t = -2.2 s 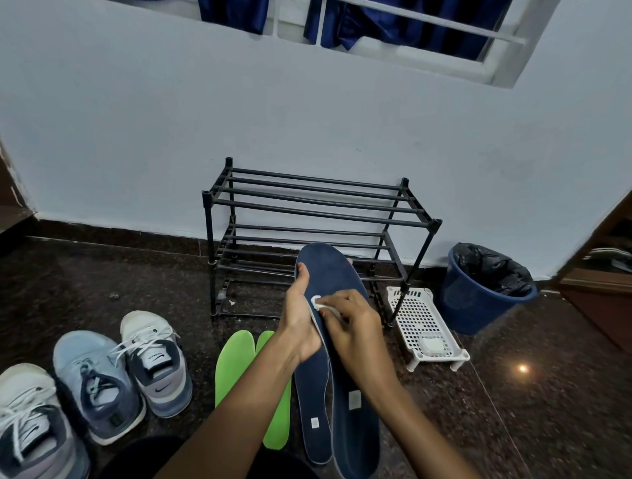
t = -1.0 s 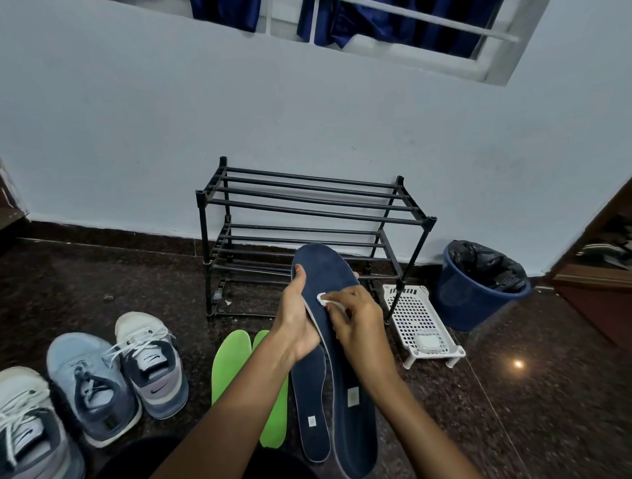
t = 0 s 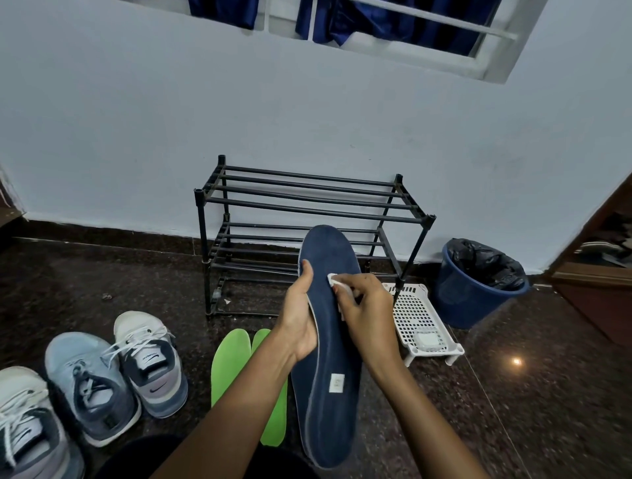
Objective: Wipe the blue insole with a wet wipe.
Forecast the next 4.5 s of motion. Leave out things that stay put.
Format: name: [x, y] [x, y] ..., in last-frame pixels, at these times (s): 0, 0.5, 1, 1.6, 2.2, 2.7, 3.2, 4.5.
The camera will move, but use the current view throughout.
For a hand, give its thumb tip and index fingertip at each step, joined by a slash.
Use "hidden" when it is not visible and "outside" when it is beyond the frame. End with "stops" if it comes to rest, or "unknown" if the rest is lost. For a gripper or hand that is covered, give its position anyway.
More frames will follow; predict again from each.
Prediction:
white wet wipe: [335, 281] [322, 294] [318, 299] [315, 301] [343, 281] [349, 277] [352, 270] [325, 305]
left hand: [314, 260]/[351, 274] [300, 262]/[342, 278] [297, 262]/[338, 279] [302, 261]/[340, 283] [306, 264]/[344, 279] [309, 267]/[346, 283] [310, 268]/[347, 281] [293, 262]/[329, 276]
right hand: [335, 284]/[328, 274] [324, 301]/[315, 293] [323, 303]/[312, 295] [318, 306]/[307, 298] [347, 285]/[339, 274] [352, 280]/[345, 272] [354, 272]/[348, 264] [330, 309]/[320, 301]

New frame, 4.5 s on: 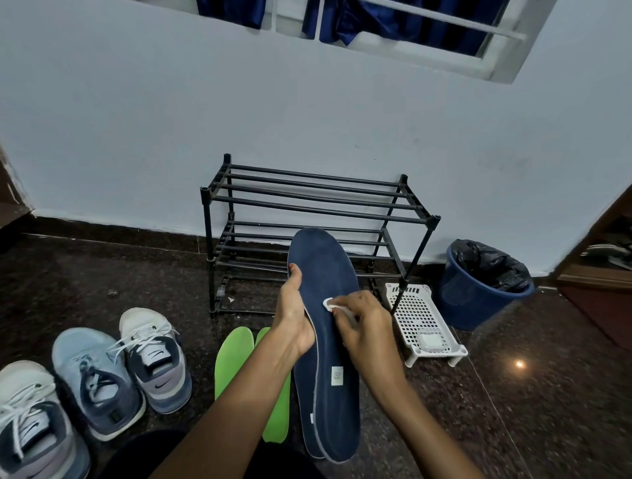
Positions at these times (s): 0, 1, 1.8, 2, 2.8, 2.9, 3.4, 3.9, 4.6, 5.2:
navy blue insole: [331, 338] [334, 337] [331, 338] [336, 332] [338, 327] [339, 326] [325, 319] stops
white wet wipe: [330, 304] [332, 292] [314, 296] [322, 292] [339, 286] [342, 280] [324, 284] [319, 294] [314, 311] [321, 300]
left hand: [298, 261]/[334, 275] [301, 261]/[337, 276] [297, 260]/[338, 275] [299, 260]/[341, 272] [311, 252]/[344, 262] [327, 256]/[352, 265] [294, 254]/[354, 268] [293, 257]/[356, 274] [291, 259]/[346, 273] [293, 260]/[351, 276]
right hand: [335, 308]/[324, 299] [337, 298]/[335, 294] [319, 301]/[314, 294] [325, 295]/[322, 288] [339, 288]/[337, 283] [342, 281]/[339, 278] [323, 285]/[318, 279] [323, 300]/[316, 291] [315, 314]/[308, 309] [326, 301]/[317, 296]

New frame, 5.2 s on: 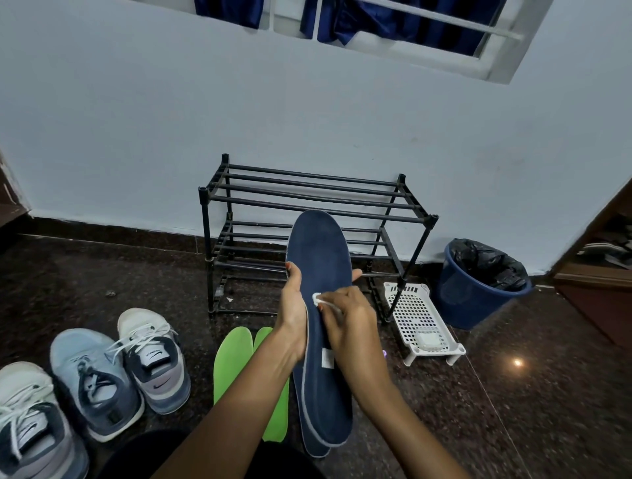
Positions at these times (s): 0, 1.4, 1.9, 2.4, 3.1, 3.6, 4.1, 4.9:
navy blue insole: [322, 320] [318, 315] [318, 315] [317, 318] [315, 312] [313, 310] [314, 314] [320, 293]
white wet wipe: [319, 299] [328, 292] [330, 296] [326, 290] [308, 312] [307, 314] [322, 301] [328, 294]
left hand: [291, 259]/[349, 275] [288, 259]/[336, 273] [280, 258]/[335, 266] [289, 261]/[346, 281] [284, 255]/[341, 271] [279, 254]/[339, 267] [276, 256]/[331, 268] [309, 258]/[355, 276]
right hand: [324, 300]/[315, 296] [332, 291]/[324, 287] [335, 295]/[327, 291] [332, 290]/[325, 286] [306, 311]/[299, 307] [306, 315]/[298, 309] [325, 302]/[317, 296] [328, 297]/[322, 288]

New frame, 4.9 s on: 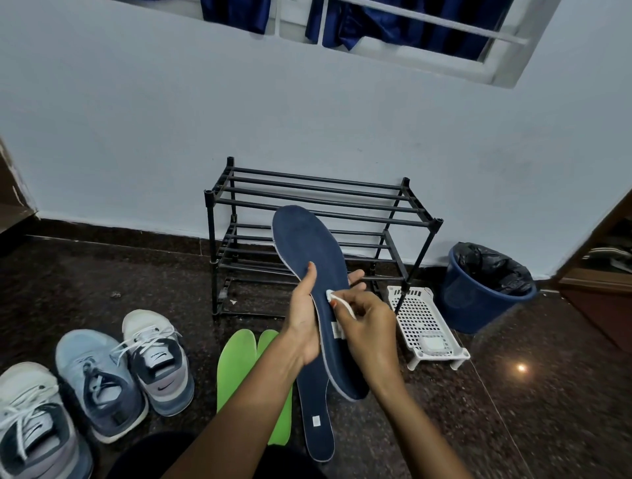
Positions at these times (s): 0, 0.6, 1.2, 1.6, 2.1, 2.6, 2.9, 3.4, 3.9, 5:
white wet wipe: [334, 297] [321, 302] [319, 307] [324, 286] [321, 293] [327, 288] [321, 296] [321, 292] [320, 290] [330, 290]
left hand: [315, 261]/[360, 280] [303, 263]/[360, 287] [301, 264]/[358, 288] [301, 265]/[349, 288] [306, 265]/[359, 287] [310, 269]/[364, 289] [306, 269]/[364, 289] [305, 269]/[363, 288] [306, 268]/[364, 287] [304, 267]/[357, 281]
right hand: [333, 300]/[328, 291] [323, 305]/[313, 300] [322, 311]/[312, 304] [330, 298]/[319, 281] [325, 304]/[323, 297] [331, 296]/[328, 292] [325, 307]/[323, 300] [324, 305]/[323, 297] [324, 304]/[322, 295] [340, 301]/[336, 293]

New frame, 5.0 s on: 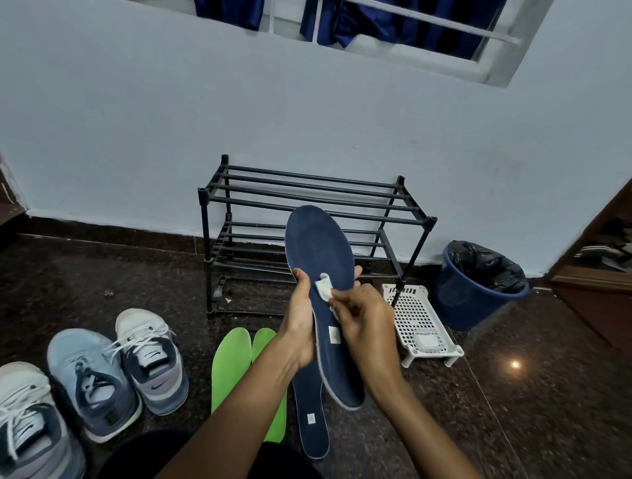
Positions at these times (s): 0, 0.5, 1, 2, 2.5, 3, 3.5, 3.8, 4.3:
white wet wipe: [324, 287] [322, 290] [310, 294] [314, 286] [311, 298] [312, 302] [313, 304] [328, 291] [344, 284]
left hand: [298, 265]/[351, 279] [296, 263]/[351, 273] [295, 262]/[350, 272] [299, 263]/[357, 283] [292, 259]/[356, 273] [291, 258]/[355, 272] [289, 258]/[357, 273] [292, 262]/[357, 277] [333, 271]/[364, 286]
right hand: [334, 299]/[329, 291] [333, 299]/[328, 293] [321, 307]/[316, 296] [318, 299]/[313, 291] [315, 312]/[312, 304] [313, 315]/[312, 309] [315, 318]/[313, 311] [332, 301]/[330, 293] [343, 291]/[342, 285]

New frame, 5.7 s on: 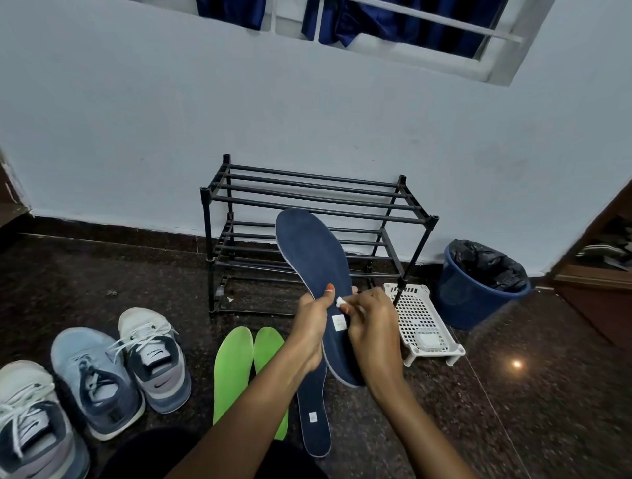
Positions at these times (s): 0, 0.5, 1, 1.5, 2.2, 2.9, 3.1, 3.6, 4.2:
navy blue insole: [327, 289] [321, 285] [316, 281] [316, 281] [324, 286] [311, 280] [312, 281] [319, 291] [320, 287]
white wet wipe: [341, 302] [332, 313] [330, 304] [327, 315] [340, 294] [314, 298] [312, 300] [310, 312] [309, 310]
left hand: [334, 286]/[348, 288] [322, 281]/[340, 285] [316, 277]/[333, 281] [316, 278]/[336, 284] [330, 279]/[340, 282] [295, 280]/[338, 294] [294, 279]/[341, 293] [298, 280]/[353, 298] [299, 279]/[351, 297]
right hand: [347, 301]/[341, 300] [339, 313]/[331, 310] [339, 303]/[332, 301] [335, 314]/[327, 313] [341, 293]/[337, 289] [317, 302]/[311, 294] [313, 303]/[307, 289] [316, 313]/[308, 310] [318, 310]/[311, 306]

